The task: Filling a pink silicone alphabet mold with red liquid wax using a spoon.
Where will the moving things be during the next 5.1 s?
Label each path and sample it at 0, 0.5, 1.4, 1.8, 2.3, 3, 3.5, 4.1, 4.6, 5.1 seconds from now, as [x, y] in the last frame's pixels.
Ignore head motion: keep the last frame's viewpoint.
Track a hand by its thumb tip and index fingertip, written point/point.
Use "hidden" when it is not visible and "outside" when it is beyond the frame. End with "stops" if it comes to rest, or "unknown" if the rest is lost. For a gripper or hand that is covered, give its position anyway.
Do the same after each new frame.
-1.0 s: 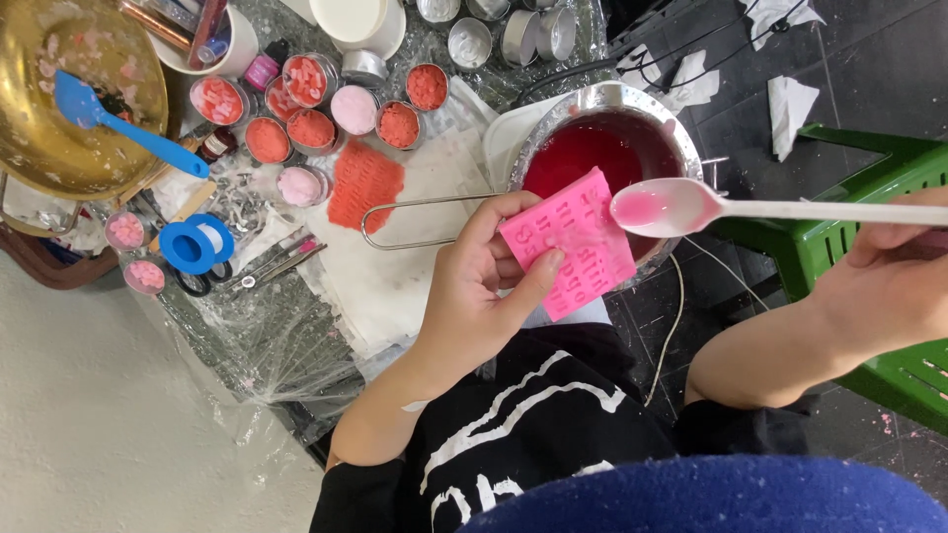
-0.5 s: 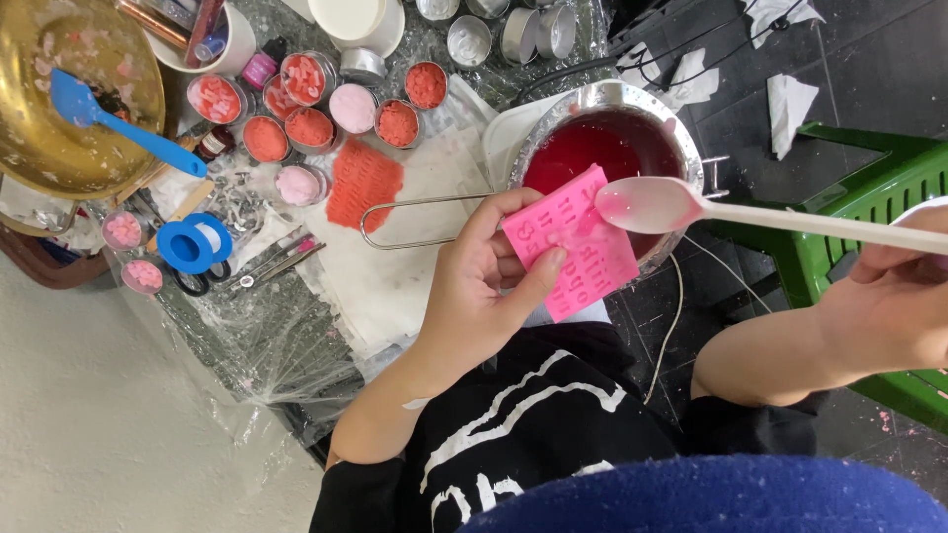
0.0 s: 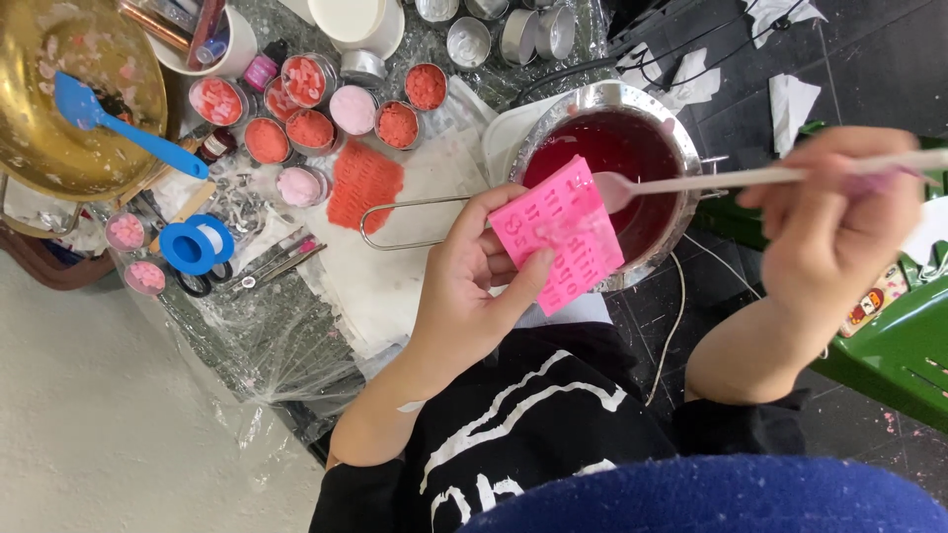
pink silicone alphabet mold: [558, 235] [549, 229] [549, 234] [529, 239] [538, 215] [547, 227] [542, 230] [541, 232] [541, 236] [534, 237]
long white plastic spoon: [763, 176] [715, 158] [715, 158] [702, 172] [793, 170] [812, 220] [805, 235] [801, 255] [784, 280] [758, 175]
thin pink two-pronged tool: [871, 184] [740, 200] [758, 191] [788, 171] [922, 189] outside [942, 309] [926, 345] [893, 385] [861, 199]
left hand: [547, 257]/[528, 193] [541, 256]/[520, 190] [538, 259]/[519, 194] [519, 248]/[507, 193] [503, 225]/[507, 180] [512, 237]/[514, 188] [507, 239]/[508, 192] [507, 240]/[512, 199] [509, 243]/[513, 200] [500, 241]/[507, 202]
right hand: [865, 157]/[828, 160] [800, 180]/[809, 170] [740, 167]/[754, 172] [759, 144]/[746, 152] [912, 165]/[860, 170] [924, 240]/[887, 217] [908, 271]/[885, 232] [877, 310]/[865, 257] [867, 348]/[793, 294] [832, 161]/[807, 162]

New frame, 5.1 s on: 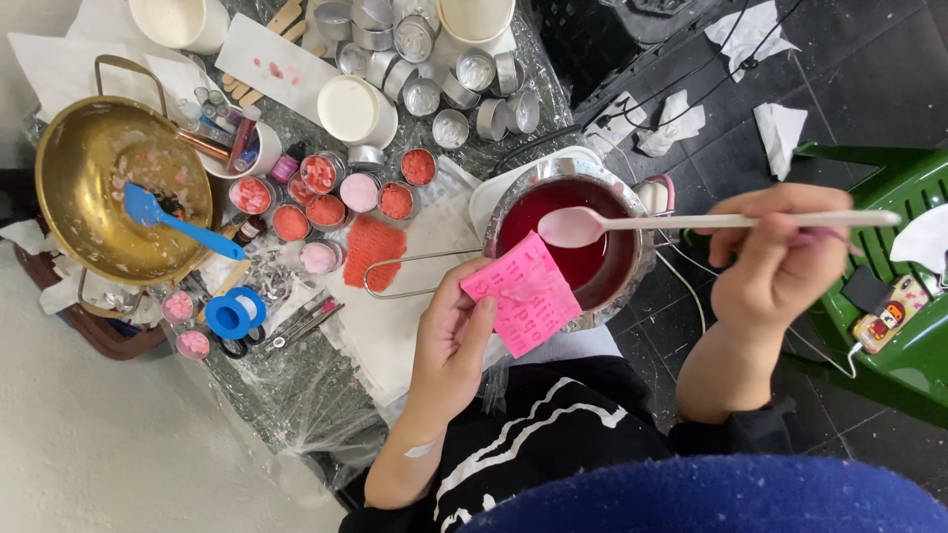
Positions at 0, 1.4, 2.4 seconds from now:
long white plastic spoon: [714, 222] [646, 208] [646, 208]
thin pink two-pronged tool: [813, 235] [577, 266] [573, 271]
right hand: [777, 205]/[760, 205] [604, 267]/[593, 255] [610, 266]/[597, 256]

